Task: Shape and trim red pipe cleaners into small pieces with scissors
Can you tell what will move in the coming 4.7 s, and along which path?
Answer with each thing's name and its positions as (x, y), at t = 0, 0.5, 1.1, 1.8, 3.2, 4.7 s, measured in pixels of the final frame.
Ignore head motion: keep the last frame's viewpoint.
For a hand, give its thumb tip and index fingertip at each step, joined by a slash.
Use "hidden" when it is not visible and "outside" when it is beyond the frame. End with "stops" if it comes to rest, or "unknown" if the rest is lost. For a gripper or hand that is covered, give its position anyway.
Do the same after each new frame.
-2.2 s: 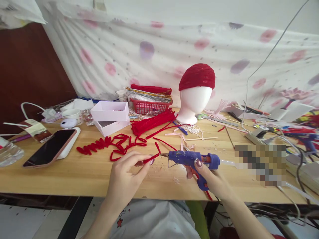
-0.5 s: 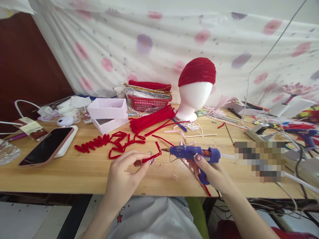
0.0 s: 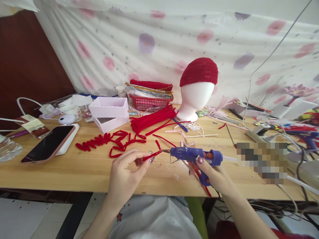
blue hot glue gun: (196, 156) (197, 156) (197, 156) (201, 159) (198, 175) (199, 174)
left hand: (147, 158)/(151, 158) (150, 157)/(151, 156) (152, 159)/(153, 159) (155, 162)/(154, 161) (151, 162)/(153, 162) (152, 159)/(150, 161)
right hand: (194, 156)/(191, 172) (195, 157)/(190, 172) (197, 154)/(190, 171) (199, 164)/(192, 171) (186, 185)/(194, 177) (189, 182)/(192, 175)

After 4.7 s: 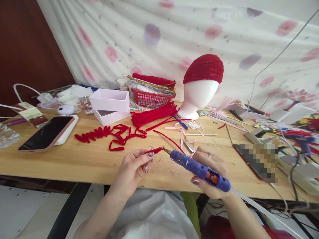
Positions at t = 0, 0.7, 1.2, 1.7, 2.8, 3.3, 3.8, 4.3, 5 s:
blue hot glue gun: (200, 171) (201, 160) (203, 161) (203, 162) hidden (230, 145) stops
folded red pipe cleaner piece: (155, 151) (157, 151) (159, 153) (157, 151) (142, 146) (99, 135) (94, 132) (86, 135) (127, 141)
folded red pipe cleaner piece: (115, 149) (115, 149) (115, 149) (115, 149) (115, 149) (115, 149) (115, 149) (113, 151) (156, 150)
left hand: (153, 154)/(150, 156) (154, 155)/(151, 154) (157, 156)/(154, 156) (154, 155)/(151, 153) (139, 150)/(138, 149) (105, 135)/(101, 133) (99, 134)/(95, 131) (92, 134)/(87, 134) (128, 142)/(126, 140)
right hand: (189, 178)/(192, 171) (192, 164)/(195, 168) (194, 165)/(193, 165) (194, 167)/(192, 169) unknown

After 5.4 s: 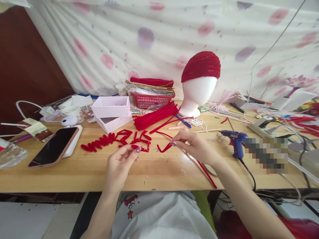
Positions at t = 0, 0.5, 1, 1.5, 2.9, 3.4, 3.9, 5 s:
folded red pipe cleaner piece: (140, 148) (142, 149) (143, 151) (146, 153) (152, 160) (155, 152) (160, 145) (162, 147)
folded red pipe cleaner piece: (166, 148) (166, 144) (162, 149) (157, 152) (157, 160) (160, 152) (165, 146) (167, 148)
left hand: (141, 150)/(138, 148) (141, 148)/(140, 149) (141, 151)/(143, 153) (142, 152)/(146, 154) (152, 155)/(151, 162) (146, 150)/(150, 152) (150, 156)/(154, 154) (142, 151)/(144, 152)
right hand: (173, 141)/(171, 146) (174, 137)/(172, 143) (172, 142)/(168, 148) (166, 145)/(162, 150) (158, 149)/(159, 155) (163, 144)/(164, 150) (169, 140)/(174, 145) (169, 142)/(172, 146)

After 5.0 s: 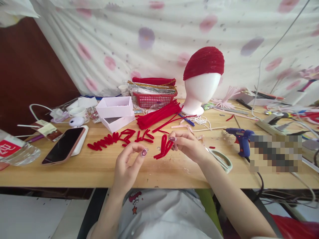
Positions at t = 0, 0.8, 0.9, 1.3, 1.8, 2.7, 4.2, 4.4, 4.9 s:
folded red pipe cleaner piece: (163, 145) (171, 144) (170, 145) (164, 161) (164, 161) (168, 151) (167, 146) (167, 147) (165, 156)
folded red pipe cleaner piece: (168, 147) (176, 145) (175, 147) (169, 161) (168, 161) (173, 152) (171, 147) (171, 148) (170, 158)
left hand: (144, 149)/(146, 150) (80, 141)/(85, 152) (92, 141)/(102, 149) (164, 152)/(162, 162) (164, 153)/(162, 159) (157, 162)/(157, 151) (163, 154)/(162, 160) (163, 154)/(165, 158) (165, 158)/(172, 163)
right hand: (170, 140)/(174, 145) (178, 137)/(182, 141) (177, 139)/(181, 143) (169, 152)/(174, 154) (168, 152)/(172, 154) (175, 143)/(179, 146) (173, 140)/(173, 141) (173, 141)/(175, 142) (170, 147)/(173, 150)

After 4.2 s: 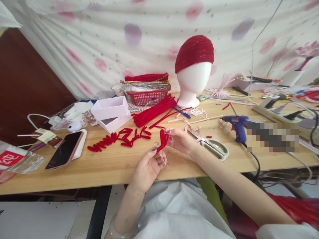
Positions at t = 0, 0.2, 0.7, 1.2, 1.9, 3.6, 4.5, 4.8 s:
folded red pipe cleaner piece: (162, 139) (161, 141) (161, 150) (159, 147) (155, 139) (144, 144) (146, 145) (146, 145)
folded red pipe cleaner piece: (166, 140) (165, 142) (165, 150) (164, 148) (158, 136) (146, 142) stops
pale-handled scissors: (209, 145) (209, 145) (209, 145) (209, 145) (209, 145) (212, 126) (180, 173) (179, 174)
left hand: (158, 148)/(158, 153) (158, 147)/(161, 151) (160, 151)/(168, 155) (153, 146)/(166, 153) (160, 144)/(159, 145) (150, 145)/(149, 145) (153, 144)/(154, 143) (153, 144)/(155, 144)
right hand: (167, 133)/(167, 134) (167, 134)/(170, 135) (165, 141)/(168, 143) (164, 139)/(168, 142) (163, 144)/(163, 145) (218, 130)/(220, 131) (173, 192)/(181, 177) (173, 188)/(181, 179)

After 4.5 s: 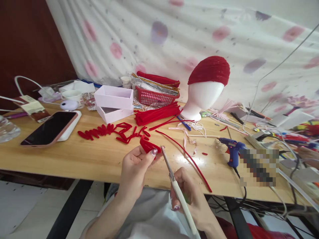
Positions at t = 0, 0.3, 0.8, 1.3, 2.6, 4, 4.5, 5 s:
left hand: (158, 148)/(157, 147) (158, 148)/(159, 149) (158, 147)/(158, 148) (159, 149)/(160, 148) (160, 155)/(162, 152) (158, 150)/(159, 150) stops
right hand: (166, 204)/(175, 189) (166, 200)/(174, 190) (165, 196)/(174, 189) (166, 198)/(174, 188) (170, 197)/(178, 188) (164, 197)/(177, 187) (165, 199)/(176, 187) (165, 195)/(176, 187)

